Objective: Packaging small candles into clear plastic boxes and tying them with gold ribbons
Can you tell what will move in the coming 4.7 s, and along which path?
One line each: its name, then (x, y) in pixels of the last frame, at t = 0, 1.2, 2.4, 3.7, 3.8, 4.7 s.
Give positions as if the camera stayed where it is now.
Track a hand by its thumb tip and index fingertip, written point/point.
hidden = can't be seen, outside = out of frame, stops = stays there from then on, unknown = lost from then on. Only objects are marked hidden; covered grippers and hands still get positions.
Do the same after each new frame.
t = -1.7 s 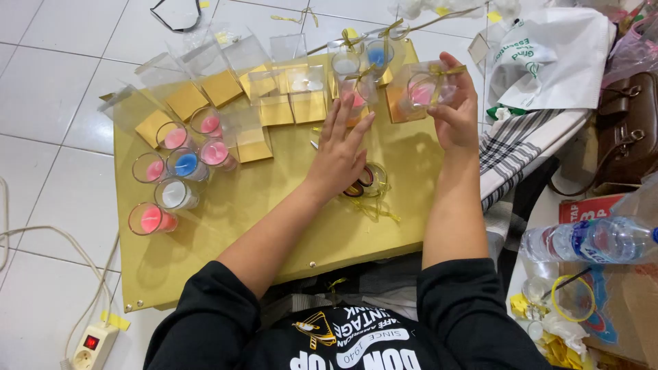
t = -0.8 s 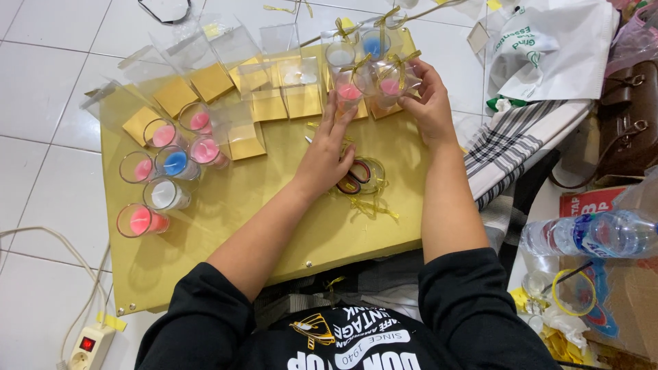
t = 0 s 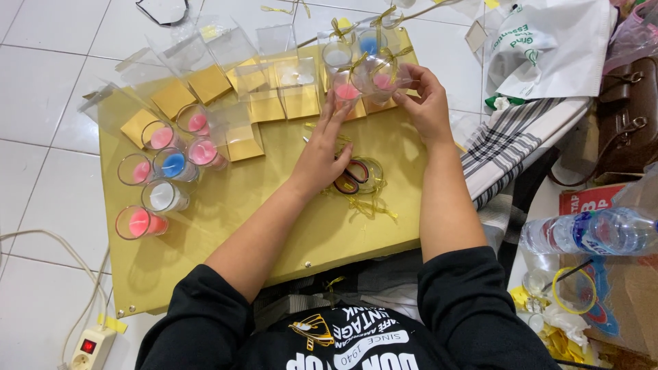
empty clear box with gold base: (241, 135) (241, 135) (265, 125) (277, 136) stops
left hand: (349, 147)/(351, 103) (330, 153)/(334, 130) (244, 140)/(230, 95) (260, 137)/(252, 113) (261, 137)/(253, 119) (279, 149)/(267, 138)
right hand: (392, 100)/(402, 67) (377, 93)/(406, 53) (290, 123)/(282, 102) (292, 129)/(293, 109) (292, 132)/(295, 114) (316, 124)/(299, 108)

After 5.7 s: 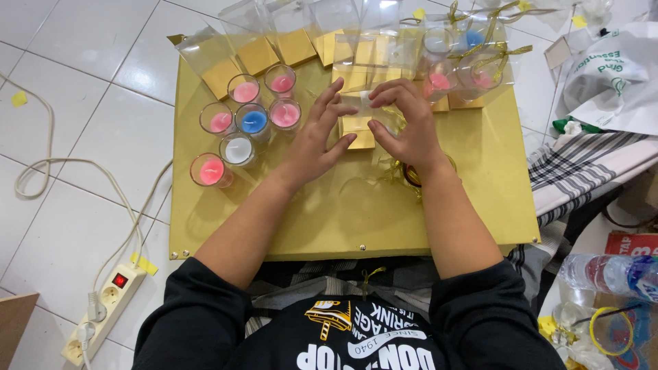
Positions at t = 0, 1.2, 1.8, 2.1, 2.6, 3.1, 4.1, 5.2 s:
empty clear box with gold base: (357, 120) (352, 116) (353, 117) (353, 117) (353, 117) (353, 117) (353, 117) (352, 139)
white candle in glass: (239, 150) (239, 150) (239, 150) (239, 150) (264, 142) (281, 138) (338, 78) (329, 82)
coral pink candle in glass: (211, 171) (211, 171) (211, 171) (216, 161) (237, 154) (251, 143) (248, 153) (248, 153)
left hand: (355, 137)/(356, 113) (311, 133)/(321, 124) (249, 155)/(216, 105) (246, 176)/(215, 129) (263, 171)/(239, 124) (257, 165)/(251, 122) (349, 109)/(324, 44) (334, 110)/(308, 52)
right hand: (367, 121)/(371, 108) (377, 109)/(365, 106) (291, 166)/(281, 132) (276, 170)/(259, 126) (283, 159)/(284, 142) (298, 149)/(307, 138) (413, 64)/(413, 49) (368, 116)/(361, 110)

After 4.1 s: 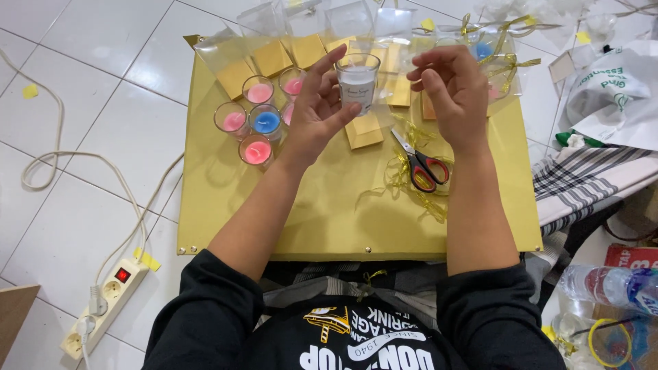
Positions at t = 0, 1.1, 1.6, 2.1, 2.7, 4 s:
empty clear box with gold base: (365, 125) (362, 144) (365, 164) stops
white candle in glass: (357, 84) (343, 89) (368, 105) stops
left hand: (361, 114)/(340, 50) (345, 115)/(323, 58) (367, 127)/(349, 70) (364, 130)/(353, 80) (368, 127)/(350, 73) (357, 119)/(345, 73)
right hand: (426, 73)/(426, 60) (378, 122)/(371, 116) (367, 124)/(374, 84) (368, 126)/(373, 93) (372, 119)/(370, 92) (378, 116)/(373, 95)

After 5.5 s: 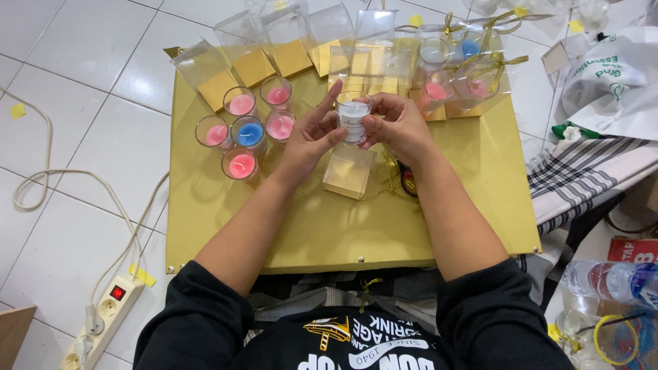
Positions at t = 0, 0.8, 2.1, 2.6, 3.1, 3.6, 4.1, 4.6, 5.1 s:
left hand: (347, 133)/(336, 84) (354, 135)/(335, 79) (352, 137)/(348, 100) (352, 131)/(335, 83) (343, 119)/(331, 72) (344, 118)/(337, 76) stops
right hand: (366, 115)/(362, 108) (356, 127)/(353, 93) (357, 112)/(355, 109) (376, 97)/(370, 86) (356, 115)/(362, 80) (356, 113)/(368, 86) (358, 111)/(367, 90) (356, 113)/(366, 84) (363, 108)/(368, 87)

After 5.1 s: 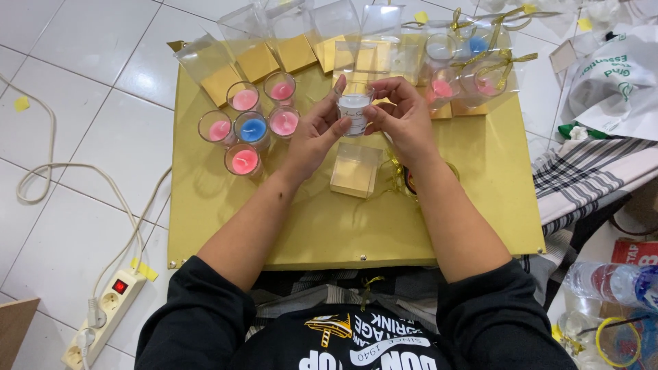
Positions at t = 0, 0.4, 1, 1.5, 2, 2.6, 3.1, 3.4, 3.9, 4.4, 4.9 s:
right hand: (367, 106)/(372, 85) (364, 109)/(370, 85) (363, 124)/(367, 80) (356, 130)/(367, 85) (366, 123)/(369, 84) (369, 116)/(370, 85) (362, 125)/(366, 83) (361, 126)/(365, 83) (358, 131)/(366, 86) (353, 126)/(365, 83) (359, 115)/(365, 86)

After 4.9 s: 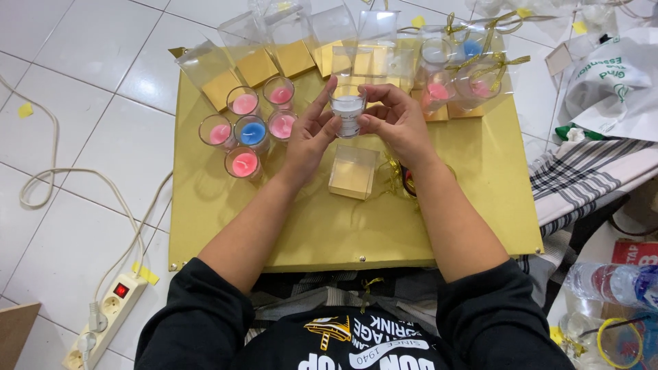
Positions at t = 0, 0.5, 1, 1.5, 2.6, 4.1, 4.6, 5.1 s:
empty clear box with gold base: (354, 173) (354, 173) (354, 173) (354, 173) (354, 173) (354, 173) (357, 165) (362, 141)
white candle in glass: (347, 111) (349, 112) (351, 113) (347, 115) (349, 119) (390, 105) (402, 105) (409, 105)
left hand: (337, 118)/(328, 77) (337, 120)/(331, 81) (340, 123)/(333, 84) (335, 119)/(334, 84) (338, 121)/(334, 85) (331, 143)/(345, 103) (348, 147)/(355, 143) (335, 117)/(337, 108)
right hand: (357, 118)/(362, 90) (359, 113)/(363, 90) (361, 111)/(365, 91) (362, 110)/(364, 94) (362, 112)/(364, 97) (397, 116)/(391, 73) (416, 114)/(394, 73) (418, 118)/(413, 69)

